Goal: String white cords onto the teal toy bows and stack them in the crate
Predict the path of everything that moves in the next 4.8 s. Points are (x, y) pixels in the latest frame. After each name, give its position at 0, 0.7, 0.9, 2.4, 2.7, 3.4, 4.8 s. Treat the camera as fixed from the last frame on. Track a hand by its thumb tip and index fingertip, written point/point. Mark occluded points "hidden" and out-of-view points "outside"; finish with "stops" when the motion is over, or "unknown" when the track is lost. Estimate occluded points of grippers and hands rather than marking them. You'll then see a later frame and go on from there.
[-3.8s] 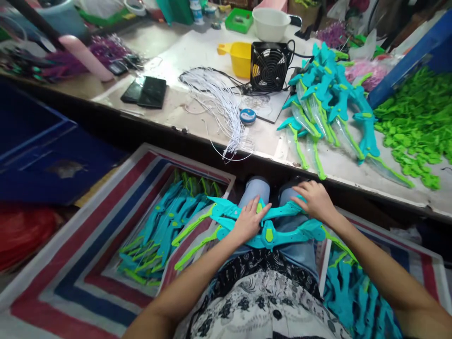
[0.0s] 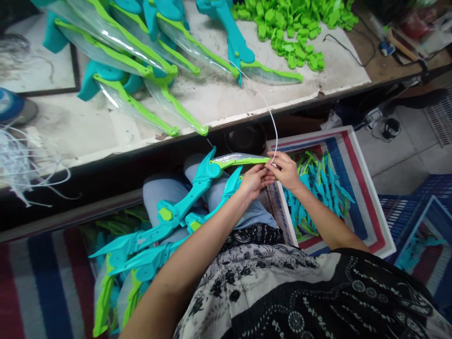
white cord: (269, 113) (209, 180) (184, 206) (196, 208) stops
white cord: hidden hidden hidden (71, 151) (199, 161) (293, 168) (307, 169)
left hand: (268, 169)/(270, 166) (147, 207)/(143, 212) (78, 264)/(81, 267) unknown
right hand: (267, 164)/(266, 166) (264, 160)/(266, 133) (261, 158)/(265, 136) (84, 148)/(99, 149) unknown

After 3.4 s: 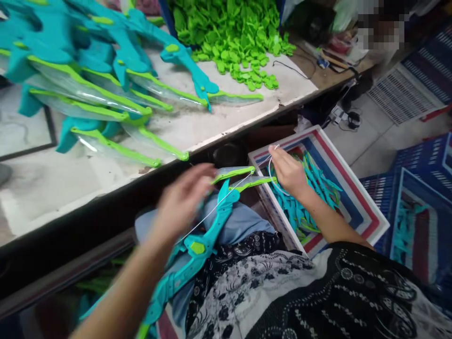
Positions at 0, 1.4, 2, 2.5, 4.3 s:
white cord: (270, 171) (284, 169) (278, 182) (276, 180) (202, 288)
right hand: (274, 161)/(264, 148) (281, 180)/(278, 182) (276, 182)/(274, 184) (275, 184)/(273, 185) (277, 185)/(275, 180)

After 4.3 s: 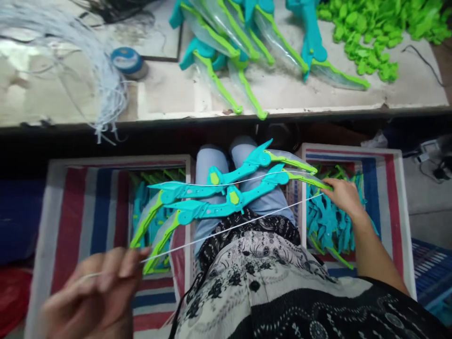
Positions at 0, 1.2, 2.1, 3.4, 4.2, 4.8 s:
teal and green toy bow: (234, 198) (227, 202) (222, 217) (222, 219) (223, 223) (204, 229)
white cord: (230, 229) (246, 229) (206, 234) (206, 234) (194, 244) (92, 201)
left hand: (121, 270)/(118, 290) (195, 249)/(205, 241) (118, 202)/(131, 200) (118, 203)/(111, 193) (114, 203)/(114, 196) (91, 196)/(105, 196)
right hand: (322, 188)/(321, 182) (214, 219)/(196, 210) (226, 214)/(220, 199) (226, 216)/(221, 202) (97, 202)/(122, 201) (85, 206)/(88, 210)

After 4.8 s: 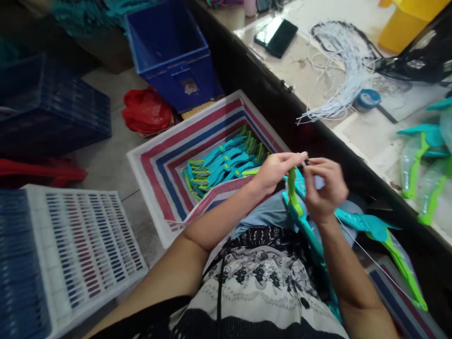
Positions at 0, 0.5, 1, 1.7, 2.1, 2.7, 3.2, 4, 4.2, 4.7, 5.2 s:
teal and green toy bow: (339, 217) (339, 217) (339, 217) (339, 217) (339, 217) (339, 217) (339, 217) (339, 217) (339, 217) (339, 217) (334, 208)
teal and green toy bow: (316, 243) (314, 225) (316, 230) (316, 248) (316, 251) (314, 249) (313, 249) (312, 246) (314, 249) (326, 241) (326, 241)
white cord: (367, 252) (367, 252) (367, 252) (367, 252) (367, 252) (367, 252) (367, 252) (367, 252) (367, 252) (361, 230) (323, 204)
white cord: (305, 165) (324, 252) (330, 257) (311, 257) (310, 262) (313, 264) (313, 262) (316, 258) (315, 262) (303, 270) (303, 270)
left hand: (300, 158)/(305, 165) (307, 154)/(300, 155) (310, 154)/(300, 156) (296, 168)/(294, 171) (289, 172)/(289, 175) (290, 171)/(292, 174) (293, 172)/(291, 176) (295, 169)/(295, 174) (295, 171)/(294, 175) (262, 188)/(264, 189) (258, 185)/(256, 187)
right hand: (310, 168)/(307, 171) (308, 158)/(303, 160) (310, 157)/(301, 150) (300, 167)/(294, 170) (292, 174)/(287, 172) (295, 170)/(288, 170) (295, 168)/(289, 171) (300, 170)/(295, 169) (299, 169)/(294, 172) (280, 181)/(275, 187) (316, 191)/(316, 190)

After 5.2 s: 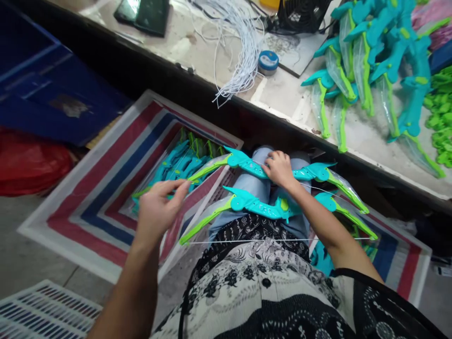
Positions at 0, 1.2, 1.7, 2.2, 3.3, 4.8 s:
white cord: (258, 176) (298, 193) (286, 186) (285, 185) (287, 184) (280, 193)
left hand: (193, 187)/(195, 189) (236, 159)/(232, 161) (205, 133)/(205, 137) (207, 132)/(208, 135) (206, 127)/(207, 129) (211, 137)/(209, 134)
right hand: (265, 164)/(266, 163) (274, 178)/(266, 167) (281, 178)/(272, 168) (280, 177)/(271, 168) (280, 178)/(271, 168) (204, 128)/(210, 137)

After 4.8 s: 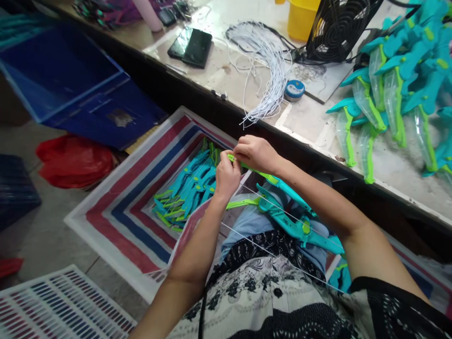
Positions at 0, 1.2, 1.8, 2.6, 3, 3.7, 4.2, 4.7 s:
white cord: (300, 221) hidden hidden (257, 190) (259, 191) (282, 213) stops
left hand: (236, 158)/(234, 155) (232, 157)/(230, 159) (232, 158)/(229, 162) (240, 166)/(239, 163) (240, 165)/(238, 168) (240, 170)/(240, 170) stops
right hand: (232, 152)/(236, 159) (231, 156)/(227, 158) (231, 159)/(229, 162) (238, 160)/(236, 165) (242, 163)/(240, 168) (236, 170)/(236, 170) (238, 167)/(245, 172) (246, 164)/(245, 168)

